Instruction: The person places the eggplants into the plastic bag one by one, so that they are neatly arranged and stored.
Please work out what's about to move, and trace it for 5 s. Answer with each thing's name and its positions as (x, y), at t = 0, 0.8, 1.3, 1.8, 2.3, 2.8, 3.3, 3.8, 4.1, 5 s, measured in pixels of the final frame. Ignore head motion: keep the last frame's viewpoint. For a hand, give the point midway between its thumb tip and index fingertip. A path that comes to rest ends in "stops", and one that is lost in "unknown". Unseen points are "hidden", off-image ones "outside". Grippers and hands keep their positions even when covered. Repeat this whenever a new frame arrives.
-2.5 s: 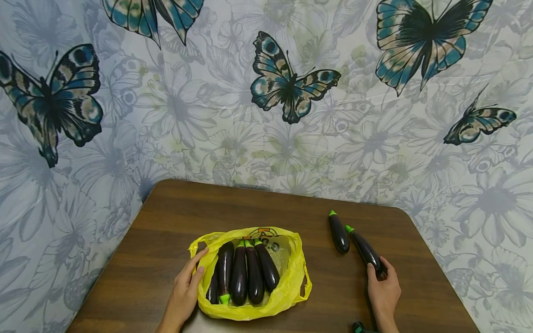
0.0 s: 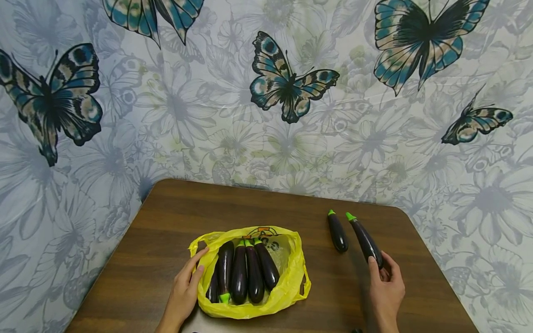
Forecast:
dark purple eggplant with green stem: (366, 240) (356, 241) (347, 243) (338, 244) (325, 248) (313, 253) (304, 256) (295, 256) (290, 255) (280, 255)
right hand: (379, 257) (371, 258) (364, 259) (355, 261) (342, 264) (328, 266) (317, 267) (305, 267) (301, 265) (286, 266)

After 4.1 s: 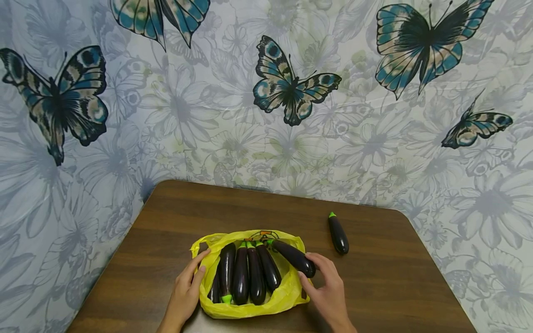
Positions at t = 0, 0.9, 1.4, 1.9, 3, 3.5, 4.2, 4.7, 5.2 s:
dark purple eggplant with green stem: (292, 256) (282, 256) (278, 258) (279, 259) (281, 264) stops
right hand: (303, 266) (288, 267) (285, 271) (288, 273) (286, 278) (287, 280) (294, 274) (303, 264) (315, 256)

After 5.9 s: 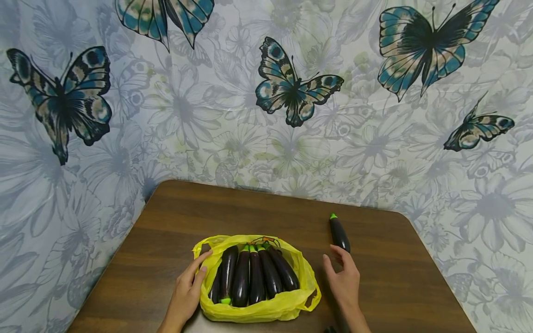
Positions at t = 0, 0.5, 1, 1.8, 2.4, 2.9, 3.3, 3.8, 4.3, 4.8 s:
right hand: (329, 255) (337, 254) (345, 253) (347, 248) (346, 245) (345, 246) stops

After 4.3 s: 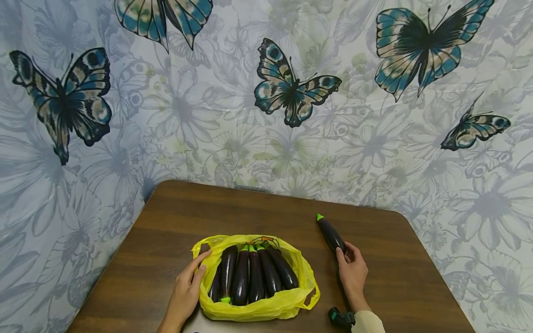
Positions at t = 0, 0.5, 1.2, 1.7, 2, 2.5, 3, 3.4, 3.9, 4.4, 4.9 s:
dark purple eggplant with green stem: (331, 236) (333, 235) (337, 232) (338, 232) (339, 233) (339, 236) (334, 241) (322, 249) (307, 258) (293, 265) (280, 269)
right hand: (343, 247) (345, 248) (350, 249) (353, 251) (354, 252) (354, 256) (351, 262) (341, 269) (328, 277) (312, 282) (296, 285)

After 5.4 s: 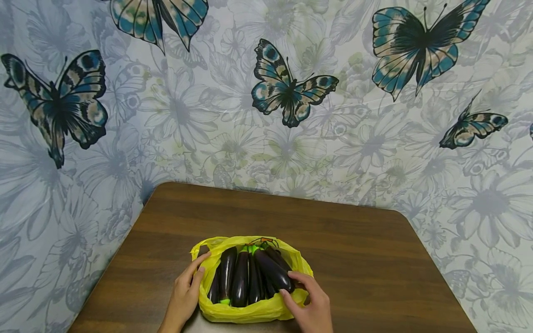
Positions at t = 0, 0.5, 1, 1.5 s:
dark purple eggplant with green stem: (273, 269) (266, 269) (261, 269) (256, 272)
right hand: (284, 285) (276, 287) (273, 289) unknown

